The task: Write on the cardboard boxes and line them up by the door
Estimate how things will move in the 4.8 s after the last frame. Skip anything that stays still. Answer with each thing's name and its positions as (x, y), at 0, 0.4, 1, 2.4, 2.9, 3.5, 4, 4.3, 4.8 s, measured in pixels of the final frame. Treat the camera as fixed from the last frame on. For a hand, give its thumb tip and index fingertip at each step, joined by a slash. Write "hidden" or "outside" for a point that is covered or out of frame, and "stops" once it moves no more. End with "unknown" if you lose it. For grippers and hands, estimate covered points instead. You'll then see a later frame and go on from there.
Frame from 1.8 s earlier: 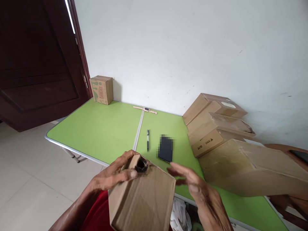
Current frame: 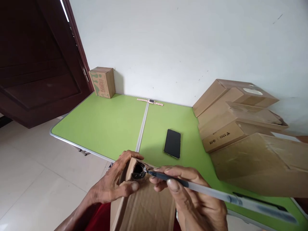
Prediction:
small plain cardboard box: (143, 200) (143, 202) (142, 201) (140, 190) (137, 189) (120, 203) (125, 194) (128, 190) (133, 183)
black and clear pen: (217, 194) (205, 202) (213, 202) (157, 132) stops
smartphone: (173, 144) (173, 144) (173, 144) (172, 141) (179, 149) (162, 165) (139, 185) (143, 184) (183, 142)
left hand: (138, 186)/(142, 161) (140, 189)/(144, 161) (140, 188)/(143, 161) (127, 176)/(136, 157) (125, 171)/(134, 157) (119, 212)/(134, 160) unknown
right hand: (170, 177)/(166, 172) (157, 182)/(156, 180) (159, 184)/(157, 189) (167, 145)/(180, 146) (175, 150)/(173, 149) unknown

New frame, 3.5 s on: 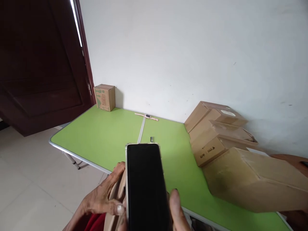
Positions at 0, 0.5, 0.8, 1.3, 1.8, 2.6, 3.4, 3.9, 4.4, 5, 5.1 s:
small plain cardboard box: (118, 205) (124, 197) (127, 192) (132, 186) (133, 181) (138, 195) (116, 136) (114, 120) (100, 107) (103, 102) (102, 101)
smartphone: (158, 175) (135, 194) (138, 192) (176, 154) (169, 158) stops

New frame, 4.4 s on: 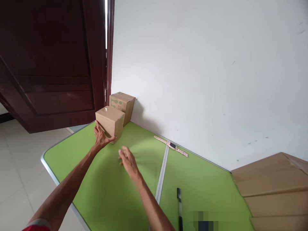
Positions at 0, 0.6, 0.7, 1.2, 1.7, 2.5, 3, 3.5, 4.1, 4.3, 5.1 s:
small plain cardboard box: (110, 123) (115, 115) (113, 115) (111, 113) stops
left hand: (116, 137)/(96, 121) (118, 129)/(102, 116) (118, 127)/(102, 117) (120, 128)/(100, 117) (142, 185)/(125, 157) outside unknown
right hand: (119, 150)/(120, 147) (115, 135)/(120, 131) (114, 129)/(118, 126) (112, 160)/(114, 153) unknown

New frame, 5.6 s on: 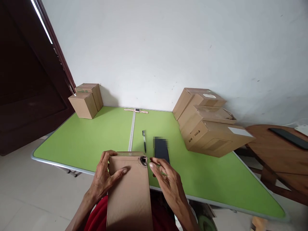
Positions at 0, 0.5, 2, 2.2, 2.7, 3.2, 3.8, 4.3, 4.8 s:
larger taped cardboard box: (129, 191) (129, 183) (125, 177) (125, 178) (125, 186) (124, 185) (125, 178) (124, 182) (125, 184)
black and clear pen: (144, 141) (144, 141) (145, 135) (144, 137) (155, 154) (151, 151) (145, 133) (139, 139) (139, 139)
smartphone: (161, 151) (161, 151) (161, 151) (161, 151) (161, 151) (161, 151) (161, 151) (160, 149) (160, 158)
left hand: (126, 166)/(118, 157) (137, 156)/(134, 151) (129, 162)/(135, 153) (130, 163)/(136, 152) (131, 168)/(136, 153) (132, 168)/(136, 153) (130, 168)/(135, 153) (130, 167)/(134, 153) (129, 167)/(131, 153)
right hand: (152, 164)/(149, 163) (144, 155)/(150, 164) (141, 142)/(144, 141) (143, 140)/(144, 145) (144, 157)/(141, 159) (144, 159)/(143, 167) (142, 142)/(145, 143) (154, 153)/(164, 151) (159, 158)/(160, 160)

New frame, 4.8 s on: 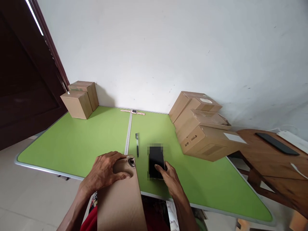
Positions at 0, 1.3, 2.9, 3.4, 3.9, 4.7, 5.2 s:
larger taped cardboard box: (121, 195) (116, 203) (118, 198) hidden hidden (71, 133) (68, 118)
smartphone: (156, 162) (138, 187) (159, 157) stops
left hand: (125, 174)/(128, 159) (124, 169)/(124, 165) (92, 188)/(97, 168) unknown
right hand: (156, 163)/(156, 164) (155, 176)/(129, 180) (132, 165)/(125, 152) unknown

